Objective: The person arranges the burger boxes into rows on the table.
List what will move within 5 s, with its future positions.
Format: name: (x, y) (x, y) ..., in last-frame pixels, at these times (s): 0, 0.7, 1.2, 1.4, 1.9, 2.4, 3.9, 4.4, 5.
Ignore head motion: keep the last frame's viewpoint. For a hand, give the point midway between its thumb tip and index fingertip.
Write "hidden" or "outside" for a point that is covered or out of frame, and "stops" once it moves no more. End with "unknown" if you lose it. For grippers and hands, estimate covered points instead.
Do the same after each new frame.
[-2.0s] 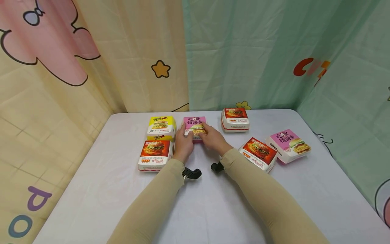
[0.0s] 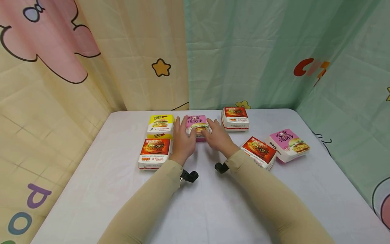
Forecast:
red and white burger box: (258, 153) (258, 153) (258, 153) (258, 153) (258, 153) (255, 154) (255, 155) (254, 156) (249, 156)
left hand: (190, 121) (205, 124) (223, 134) (229, 137) (241, 144) (250, 150) unknown
right hand: (203, 124) (221, 121) (245, 129) (253, 133) (262, 144) (261, 152) (261, 155) (258, 155) (253, 157)

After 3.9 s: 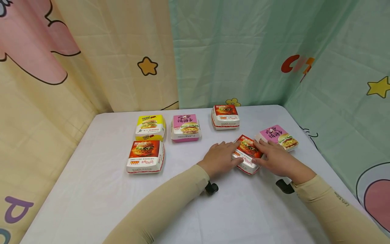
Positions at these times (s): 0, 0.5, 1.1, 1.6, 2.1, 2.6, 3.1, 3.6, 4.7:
red and white burger box: (247, 154) (245, 154) (241, 155) (234, 156) (227, 157) (217, 156) (204, 157) (194, 157) (188, 154)
right hand: (252, 153) (250, 153) (244, 154) (238, 155) (230, 155) (220, 154) (207, 154) (198, 155) (195, 154)

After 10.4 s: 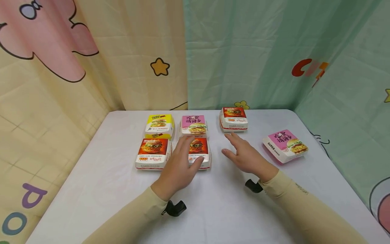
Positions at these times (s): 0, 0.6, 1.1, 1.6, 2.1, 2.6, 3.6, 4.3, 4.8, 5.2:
red and white burger box: (233, 119) (233, 119) (233, 119) (234, 119) (234, 119) (234, 120) (230, 124) (229, 125) stops
left hand: (198, 147) (221, 113) (229, 103) (229, 116) (227, 118) (226, 119) (224, 124) (223, 126) stops
right hand: (222, 143) (242, 118) (243, 109) (240, 115) (240, 117) (240, 118) (237, 123) (236, 124) stops

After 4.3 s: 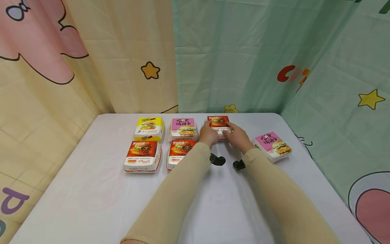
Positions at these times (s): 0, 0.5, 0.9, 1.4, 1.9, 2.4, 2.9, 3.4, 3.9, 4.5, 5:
left hand: (212, 128) (211, 128) (211, 129) (210, 129) (211, 130) (210, 130) (210, 129) (210, 128) (213, 123) (241, 123) (260, 142)

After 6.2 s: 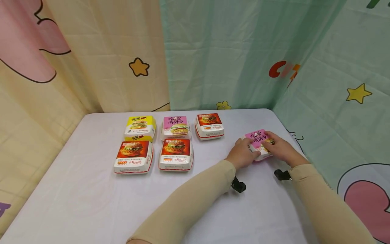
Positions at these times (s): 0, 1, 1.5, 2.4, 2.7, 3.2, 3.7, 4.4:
pink burger box: (259, 144) (257, 145) (256, 145) (252, 146) (249, 147) (244, 148) (239, 149) (233, 151)
left hand: (257, 147) (256, 147) (254, 148) (249, 148) (246, 148) (241, 149) (235, 151) (225, 151)
right hand: (264, 137) (262, 137) (261, 138) (256, 138) (254, 138) (249, 140) (244, 142) (239, 145)

